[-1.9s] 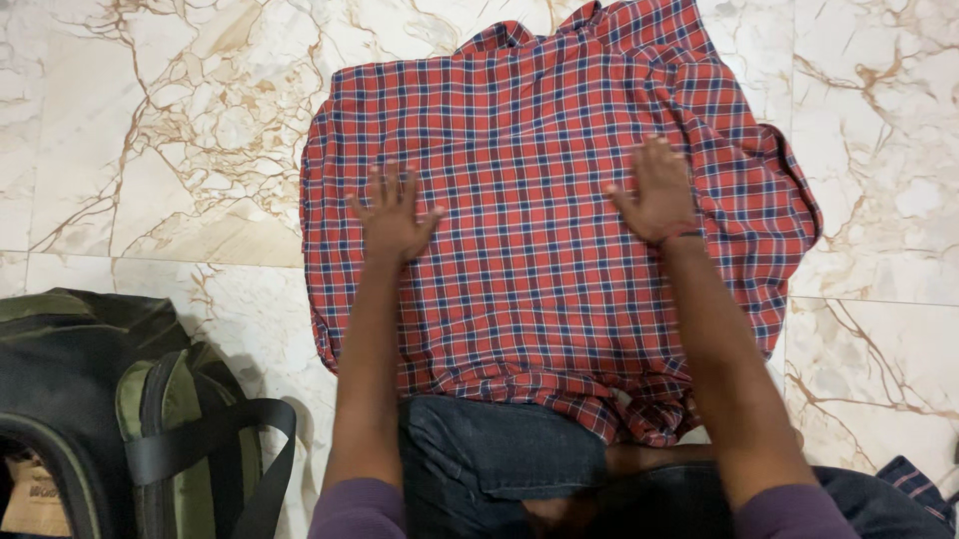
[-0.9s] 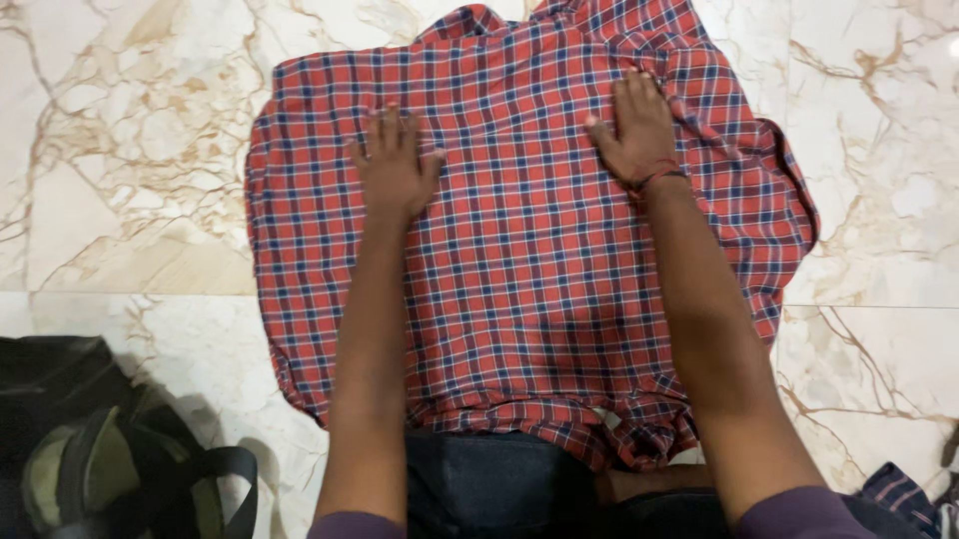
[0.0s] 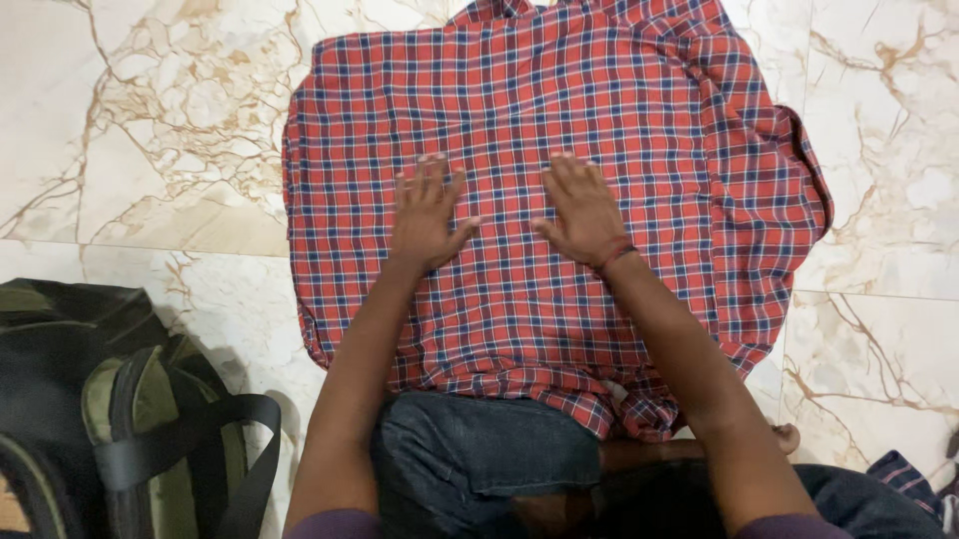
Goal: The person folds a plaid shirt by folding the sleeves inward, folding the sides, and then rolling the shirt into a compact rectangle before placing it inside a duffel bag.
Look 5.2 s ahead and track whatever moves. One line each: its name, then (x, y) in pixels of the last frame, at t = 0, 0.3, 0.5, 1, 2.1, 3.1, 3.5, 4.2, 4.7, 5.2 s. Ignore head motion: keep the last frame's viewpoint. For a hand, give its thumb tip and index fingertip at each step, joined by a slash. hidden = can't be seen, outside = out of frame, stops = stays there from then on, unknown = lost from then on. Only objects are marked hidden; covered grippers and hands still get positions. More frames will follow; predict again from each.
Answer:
red plaid shirt: (547, 195) (547, 204) (559, 213) (550, 231) (555, 267) (567, 363) (590, 385) (578, 329) (584, 313) (576, 281)
left hand: (479, 218)/(460, 172) (360, 231)/(324, 197) (349, 249)/(306, 219) (390, 348)/(350, 309) (390, 415)/(360, 379) (367, 443)/(355, 431) (363, 456)/(357, 440) (344, 445)/(338, 430) (329, 446)/(326, 431) (323, 418)/(318, 405)
right hand: (530, 220)/(542, 167) (647, 201)/(681, 157) (689, 213)/(729, 171) (665, 332)/(653, 279) (604, 455)/(586, 443) outside outside outside outside/(950, 519) outside

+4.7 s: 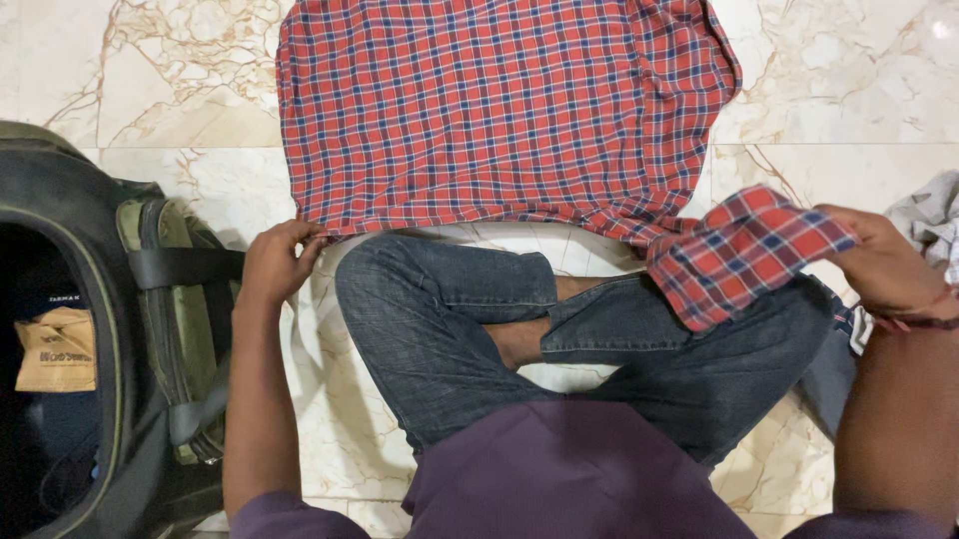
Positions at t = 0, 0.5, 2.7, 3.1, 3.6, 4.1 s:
red plaid shirt: (505, 96) (502, 87) (490, 74) stops
left hand: (324, 239)/(322, 231) (318, 205)/(314, 197) (330, 167)/(320, 157) (332, 178)/(325, 178) (311, 140)/(308, 145) (301, 127)/(266, 115)
right hand: (803, 246)/(788, 235) (825, 135)/(811, 144) (636, 39)/outside (644, 106)/(658, 98) (659, 82)/(668, 87) (669, 61)/(680, 43)

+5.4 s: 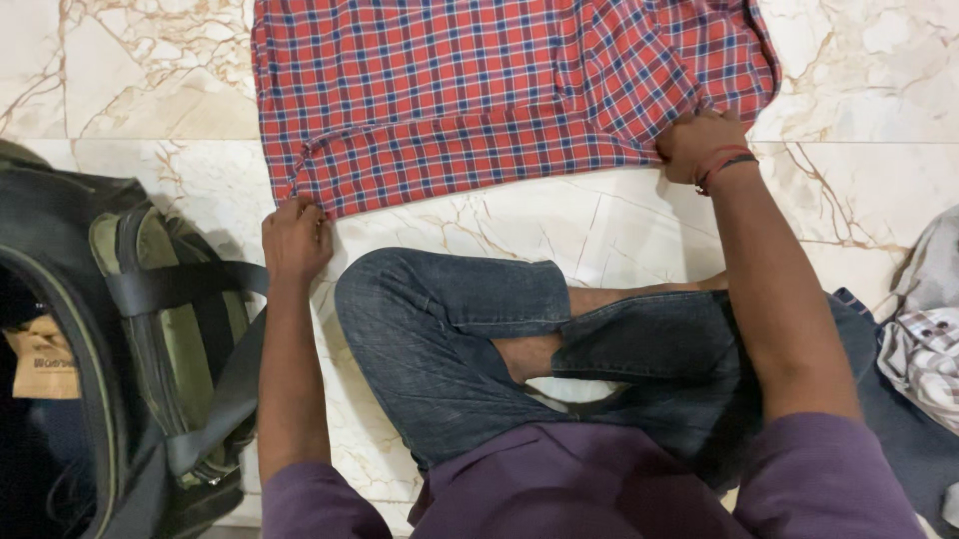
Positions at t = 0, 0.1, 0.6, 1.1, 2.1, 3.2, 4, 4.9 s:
red plaid shirt: (506, 72) (505, 71) (499, 56) (503, 51) (503, 51) (503, 51) (503, 51) (516, 53)
left hand: (326, 223)/(321, 220) (332, 218)/(321, 215) (438, 180)/(439, 138) (415, 185)/(400, 132) (385, 181)/(337, 140) (387, 180)/(340, 131) (391, 182)/(357, 137) (338, 171)/(289, 160)
right hand: (665, 160)/(667, 153) (657, 155)/(663, 148) (447, 170)/(455, 115) (446, 168)/(455, 119) (643, 117)/(680, 75) (552, 107)/(549, 95) (516, 153)/(533, 100) (666, 80)/(685, 65)

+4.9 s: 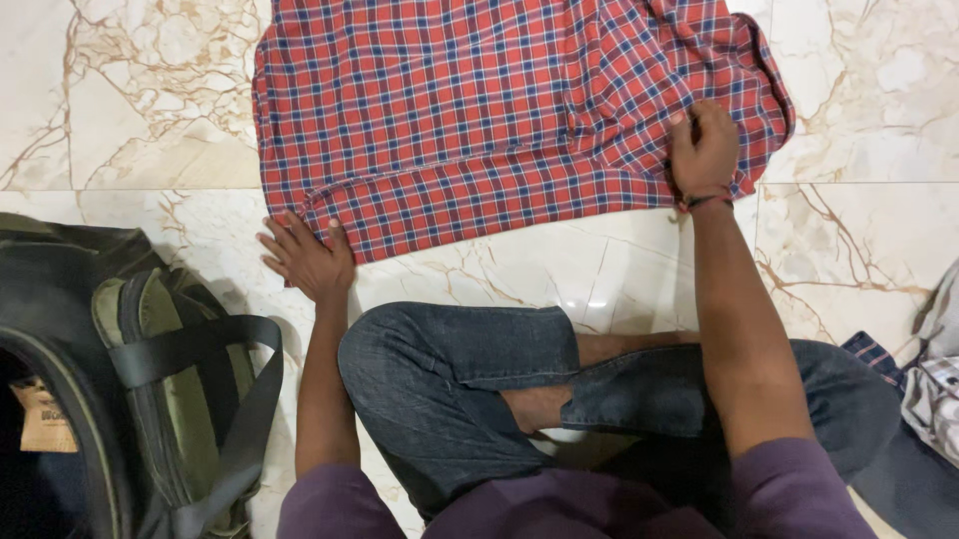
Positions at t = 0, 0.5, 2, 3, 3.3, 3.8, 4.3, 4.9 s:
red plaid shirt: (517, 102) (509, 95) (503, 81) (542, 166) (532, 158) (536, 167) (537, 166) (540, 189)
left hand: (337, 222)/(287, 211) (320, 220)/(280, 214) (333, 194)/(285, 170) (509, 292)/(520, 265) (583, 336)/(588, 316) (501, 322)/(499, 313) (552, 427)/(520, 394) (501, 390)/(492, 356)
right hand: (675, 123)/(694, 106) (558, 73)/(574, 36) (593, 36)/(587, 24) (612, 272)/(582, 242) (626, 253)/(606, 244) (657, 218)/(662, 209) (663, 257)/(658, 244) (602, 296)/(592, 255)

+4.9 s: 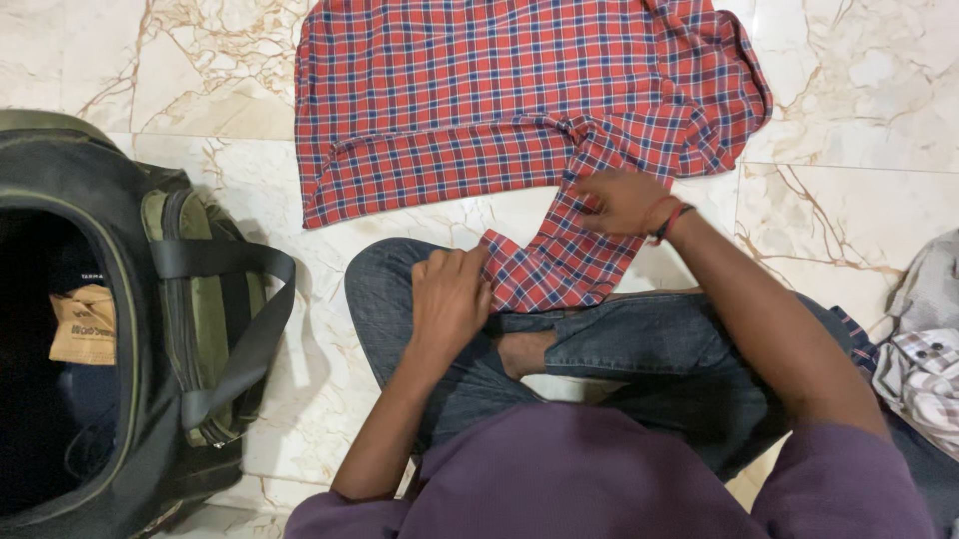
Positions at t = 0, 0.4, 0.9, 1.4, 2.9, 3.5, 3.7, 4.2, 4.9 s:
red plaid shirt: (527, 84) (534, 89) (544, 113) (546, 136) (548, 140) (552, 142) stops
left hand: (487, 284)/(482, 249) (540, 374)/(545, 341) (520, 348)/(510, 331) (543, 367)/(543, 357) (575, 399)/(579, 398) (586, 408)/(590, 406) (584, 406)/(588, 403) (575, 395)/(581, 392) (571, 392)/(588, 370)
right hand: (583, 229)/(577, 198) (547, 313)/(527, 300) (600, 375)/(577, 362) (552, 438)/(555, 391) (602, 371)/(595, 356) (595, 371)/(586, 359) (595, 375)/(584, 364) (592, 382)/(584, 364) (583, 389)/(580, 374)

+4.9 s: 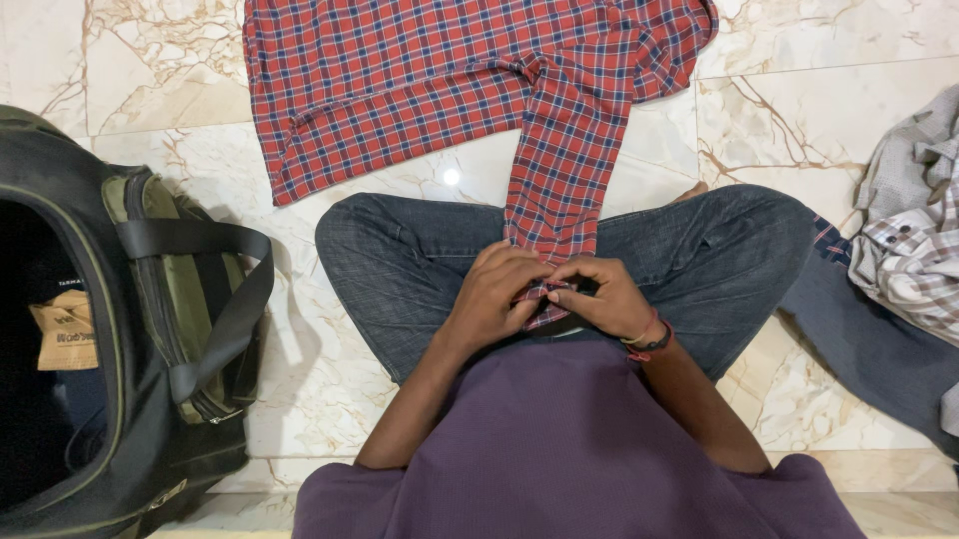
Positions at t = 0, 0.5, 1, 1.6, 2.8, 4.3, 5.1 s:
left hand: (538, 296)/(550, 268) (548, 296)/(551, 283) (550, 291)/(549, 280) (552, 294)/(553, 285) (556, 293)/(554, 285) (555, 269)/(560, 257) (556, 270)/(557, 263)
right hand: (552, 296)/(547, 282) (562, 288)/(559, 281) (563, 287)/(559, 280) (563, 285)/(565, 279) (570, 280)/(566, 274) (571, 267)/(570, 263) (572, 268)/(569, 263)

